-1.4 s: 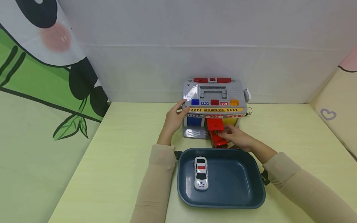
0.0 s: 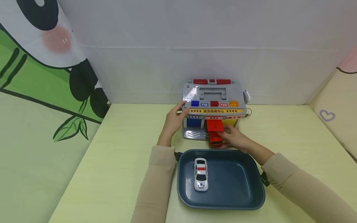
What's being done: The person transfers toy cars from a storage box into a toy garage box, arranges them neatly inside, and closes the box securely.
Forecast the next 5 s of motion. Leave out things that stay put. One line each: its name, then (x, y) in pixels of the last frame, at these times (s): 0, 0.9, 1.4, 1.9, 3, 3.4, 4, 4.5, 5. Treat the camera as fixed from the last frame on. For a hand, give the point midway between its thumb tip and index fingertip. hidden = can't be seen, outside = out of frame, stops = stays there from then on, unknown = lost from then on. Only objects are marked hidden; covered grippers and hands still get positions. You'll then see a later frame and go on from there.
right hand: (214, 130) (217, 134) (215, 138) (213, 135) (214, 125) (215, 129) (213, 120) (214, 116) (213, 115)

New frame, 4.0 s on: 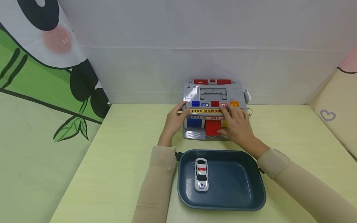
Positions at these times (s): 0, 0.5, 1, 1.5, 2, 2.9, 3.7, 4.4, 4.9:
left hand: (183, 104) (184, 104) (184, 104) (183, 104) (183, 105) (185, 105) (186, 102) (186, 104) (195, 134)
right hand: (214, 120) (214, 117) (214, 115) (219, 116) (228, 115) (237, 106) stops

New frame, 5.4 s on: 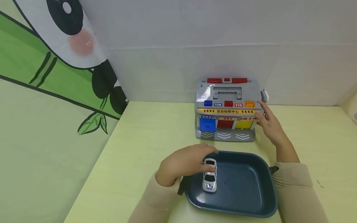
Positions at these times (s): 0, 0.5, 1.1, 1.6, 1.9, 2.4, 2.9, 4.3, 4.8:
white toy police car: (210, 175) (210, 175) (211, 177) (211, 178) (211, 180) (213, 182) (218, 176) (209, 146) (196, 138)
left hand: (211, 160) (213, 173) (209, 175) (206, 174) (205, 176) (210, 176) (216, 173) (204, 138) (191, 131)

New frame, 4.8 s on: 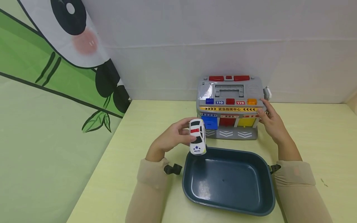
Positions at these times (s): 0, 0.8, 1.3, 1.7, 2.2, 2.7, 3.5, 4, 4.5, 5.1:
white toy police car: (197, 136) (190, 133) (198, 134) (204, 137) (209, 138) (210, 137) (209, 133) (209, 131) hidden hidden
left hand: (192, 129) (183, 128) (192, 128) (198, 128) (204, 130) (206, 129) (198, 124) (198, 124) (197, 120) (195, 117)

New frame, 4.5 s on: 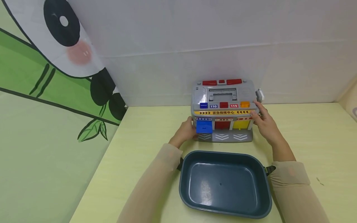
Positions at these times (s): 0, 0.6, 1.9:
left hand: (193, 124) (190, 121) (196, 113)

